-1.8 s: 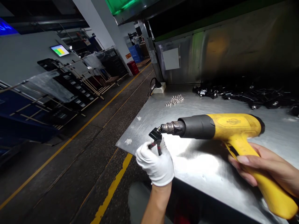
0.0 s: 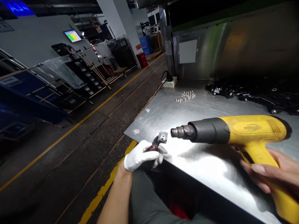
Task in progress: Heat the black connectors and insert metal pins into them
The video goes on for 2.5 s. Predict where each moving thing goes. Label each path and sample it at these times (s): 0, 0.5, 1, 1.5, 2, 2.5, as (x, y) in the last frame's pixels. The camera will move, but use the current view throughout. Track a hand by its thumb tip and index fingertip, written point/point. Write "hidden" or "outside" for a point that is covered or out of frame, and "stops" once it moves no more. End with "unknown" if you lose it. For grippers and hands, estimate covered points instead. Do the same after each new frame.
left hand: (160, 155)/(165, 154) (161, 156)/(160, 163) (161, 154)/(165, 158) (161, 153)/(164, 156) (160, 152)/(165, 155) (161, 152)/(167, 154)

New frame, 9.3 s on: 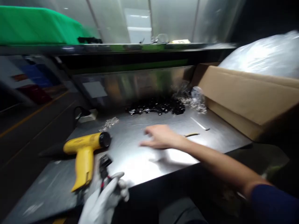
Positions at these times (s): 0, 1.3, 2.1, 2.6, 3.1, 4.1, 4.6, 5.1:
red and black handled pliers: (104, 179) (137, 155) (131, 193) (128, 197) (127, 200) (132, 189) (132, 190) (132, 194)
black square connector: (106, 161) (144, 142) (135, 177) (135, 178) (136, 181) (134, 176) (135, 176) (136, 178)
thin metal hex key: (200, 124) (198, 120) (142, 163) (141, 165) (144, 164) (144, 167) stops
left hand: (122, 177)/(125, 176) (140, 156)/(138, 156) (133, 196)/(136, 202) (132, 195)/(133, 207) (132, 199)/(132, 199) (134, 194)/(136, 207) (134, 195)/(134, 210) (133, 197)/(131, 211)
right hand: (139, 145)/(148, 139) (198, 122)/(201, 121) (152, 164)/(147, 165) (152, 166)/(148, 168) (151, 167)/(152, 170) (155, 172)/(152, 174) (151, 169)/(152, 175) unknown

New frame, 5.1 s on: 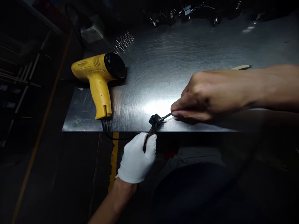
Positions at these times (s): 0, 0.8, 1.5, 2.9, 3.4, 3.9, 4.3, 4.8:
red and black handled pliers: (150, 134) (150, 135) (150, 131) hidden (156, 134) outside outside (269, 142)
black square connector: (155, 120) (156, 121) (153, 119) hidden (158, 124) outside hidden hidden
thin metal hex key: (169, 119) (165, 123) (169, 118) hidden (98, 6) (158, 27) (189, 38) (220, 49)
left hand: (152, 137)/(150, 147) (152, 137)/(149, 147) (151, 136)/(156, 144) unknown

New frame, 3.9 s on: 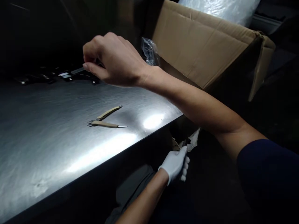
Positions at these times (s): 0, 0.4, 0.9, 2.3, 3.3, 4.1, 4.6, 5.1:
red and black handled pliers: (182, 148) (187, 147) (132, 159) hidden (62, 148) outside hidden hidden
black square connector: hidden hidden hidden hidden (84, 128) outside hidden hidden
thin metal hex key: outside (58, 100) (107, 99) (105, 97) (114, 104) stops
left hand: (186, 148)/(188, 162) (186, 147)/(193, 147) (134, 181)/(144, 162) (78, 61)/(74, 66) (58, 157)/(76, 145) outside unknown
right hand: (88, 66)/(94, 65) (118, 78)/(121, 82) (109, 102)/(111, 98) (107, 103)/(112, 102) (89, 130)/(65, 126) (100, 119)/(87, 113) unknown

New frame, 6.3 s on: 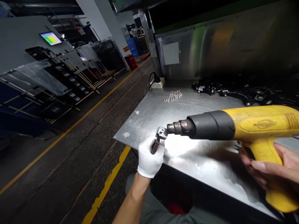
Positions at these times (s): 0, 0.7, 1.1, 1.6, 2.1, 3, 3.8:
left hand: (162, 142)/(159, 151) (162, 142)/(158, 150) (163, 142)/(160, 149) stops
right hand: (253, 165)/(246, 159) (256, 164)/(248, 159) (253, 165)/(246, 160) (255, 163)/(250, 161) (258, 166)/(250, 158) stops

